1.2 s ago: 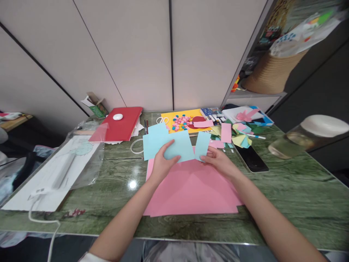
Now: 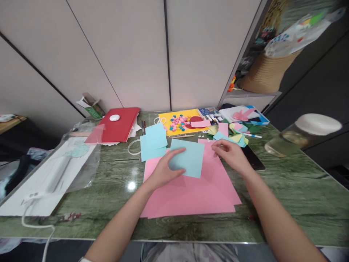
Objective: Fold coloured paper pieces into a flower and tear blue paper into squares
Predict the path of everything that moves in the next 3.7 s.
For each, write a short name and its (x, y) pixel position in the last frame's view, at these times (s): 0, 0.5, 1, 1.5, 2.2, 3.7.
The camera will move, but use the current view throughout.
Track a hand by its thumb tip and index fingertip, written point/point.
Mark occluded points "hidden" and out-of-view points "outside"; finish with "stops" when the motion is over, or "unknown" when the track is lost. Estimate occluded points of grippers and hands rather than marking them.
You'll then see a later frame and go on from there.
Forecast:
left hand: (183, 170)/(184, 149) (184, 171)/(186, 151) (184, 171)/(186, 151) (184, 171)/(186, 151) (187, 173)/(191, 155) (184, 171)/(185, 151)
right hand: (214, 148)/(215, 149) (207, 158)/(207, 160) stops

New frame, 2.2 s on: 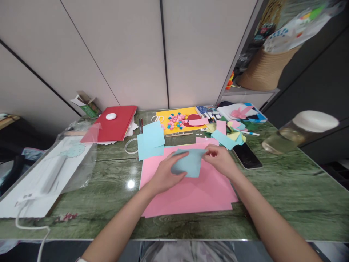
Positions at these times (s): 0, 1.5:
left hand: (184, 172)/(188, 154) (181, 170)/(182, 150)

